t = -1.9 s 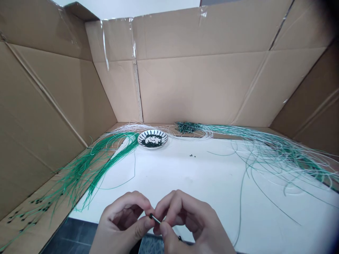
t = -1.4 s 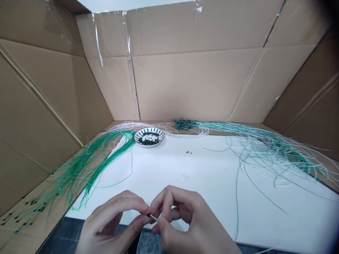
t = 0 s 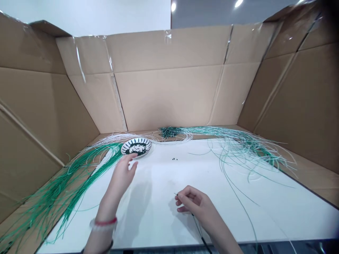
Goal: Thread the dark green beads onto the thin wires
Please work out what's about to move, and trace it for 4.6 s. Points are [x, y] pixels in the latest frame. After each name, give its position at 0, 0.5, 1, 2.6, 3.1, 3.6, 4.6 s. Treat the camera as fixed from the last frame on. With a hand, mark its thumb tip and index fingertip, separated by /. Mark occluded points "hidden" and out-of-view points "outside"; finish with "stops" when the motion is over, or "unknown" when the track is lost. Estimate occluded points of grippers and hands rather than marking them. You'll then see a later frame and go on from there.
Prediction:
green and white thin wire pair: [192, 214] [201, 217] [202, 223] [150, 231] [149, 226] [152, 227] [156, 222]
dark green bead: [158, 211] [168, 203] [178, 195] [147, 229] hidden hidden hidden
left hand: [138, 161]/[139, 156] [138, 149]/[136, 146] [159, 183]/[158, 181] unknown
right hand: [176, 191]/[179, 201] [185, 196]/[188, 205] [179, 195]/[179, 202] [150, 238]/[153, 237] [145, 233]/[155, 230] [145, 235]/[157, 232] [148, 220]/[158, 227]

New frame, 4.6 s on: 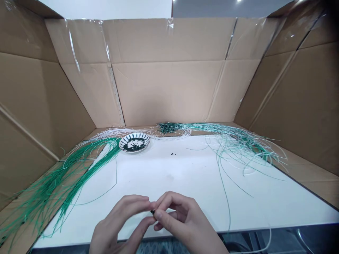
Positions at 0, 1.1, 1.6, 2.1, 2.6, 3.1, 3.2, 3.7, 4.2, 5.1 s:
green and white thin wire pair: [158, 214] [169, 219] [170, 219] [193, 204] [206, 186] [206, 186] [206, 186] [204, 188] [204, 189] [215, 181]
dark green bead: [171, 155] [171, 155] [171, 155] [171, 155] hidden hidden hidden hidden hidden [194, 165]
left hand: [147, 214]/[150, 199] [150, 215]/[151, 223] unknown
right hand: [150, 212]/[159, 219] [157, 219]/[156, 219] [163, 221]/[162, 219] [191, 202]/[188, 208] [206, 184]/[207, 192] [207, 186]/[208, 193] [206, 186]/[207, 193] [203, 188]/[204, 194] [204, 189]/[204, 194] [214, 178]/[210, 187]

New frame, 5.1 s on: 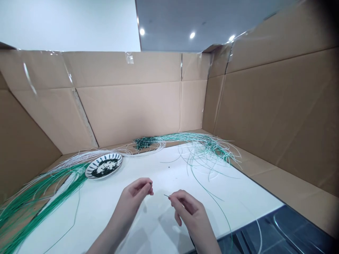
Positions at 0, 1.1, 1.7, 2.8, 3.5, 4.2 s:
green and white thin wire pair: [171, 198] outside outside outside outside outside
dark green bead: [151, 185] outside outside [96, 250] [94, 251] outside
left hand: [151, 181]/[152, 183] outside outside [90, 253]/[93, 250] [92, 251]/outside outside
right hand: [168, 196]/[168, 206] outside outside outside outside outside

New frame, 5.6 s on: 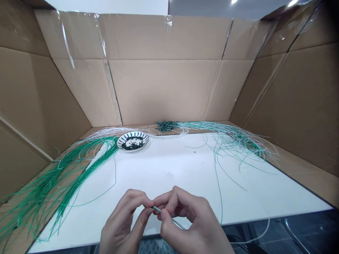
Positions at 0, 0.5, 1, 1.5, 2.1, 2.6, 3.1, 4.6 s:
green and white thin wire pair: [174, 222] [174, 220] [175, 219] [161, 209] [172, 223] [172, 222] [173, 227] [173, 231]
dark green bead: [153, 207] [154, 207] [155, 208] [153, 205] [156, 210] [156, 207] [156, 212] [159, 217]
dark green bead: hidden hidden hidden hidden [151, 205] [152, 207] [152, 209] [156, 213]
left hand: [150, 206]/[154, 210] [149, 207]/[155, 208] [150, 206]/[157, 207] [155, 204]/[154, 204] [155, 200]/[146, 189] unknown
right hand: [162, 217]/[170, 222] [163, 218]/[173, 221] [165, 217]/[174, 219] [157, 210]/[157, 217] [163, 220]/[169, 223] [162, 219]/[168, 223] [164, 224]/[174, 231] [168, 232]/[177, 233]

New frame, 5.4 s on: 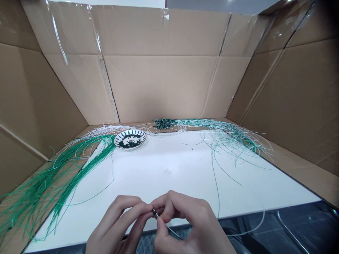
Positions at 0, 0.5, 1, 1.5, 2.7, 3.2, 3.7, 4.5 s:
green and white thin wire pair: [168, 228] [169, 229] [169, 231] [173, 218] [170, 204] [167, 199] [160, 203] [163, 204]
dark green bead: [155, 214] [155, 216] [154, 215] [156, 212] [157, 204] hidden hidden hidden
left hand: [141, 212]/[152, 209] [141, 213]/[151, 213] [141, 214]/[152, 212] [147, 214]/[152, 218] [152, 201]/[154, 210] [150, 203]/[142, 199] [148, 201]/[138, 190] [152, 196]/[142, 191]
right hand: [165, 225]/[171, 228] [164, 228]/[171, 231] [165, 233]/[168, 232] [159, 214]/[158, 221] [155, 205]/[151, 204] [159, 203]/[158, 211] unknown

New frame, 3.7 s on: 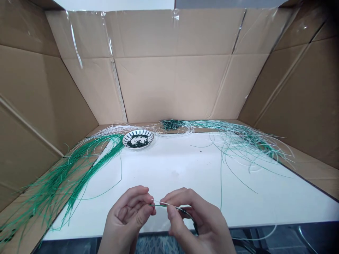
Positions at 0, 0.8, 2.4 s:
green and white thin wire pair: [169, 205] [172, 206] [175, 218]

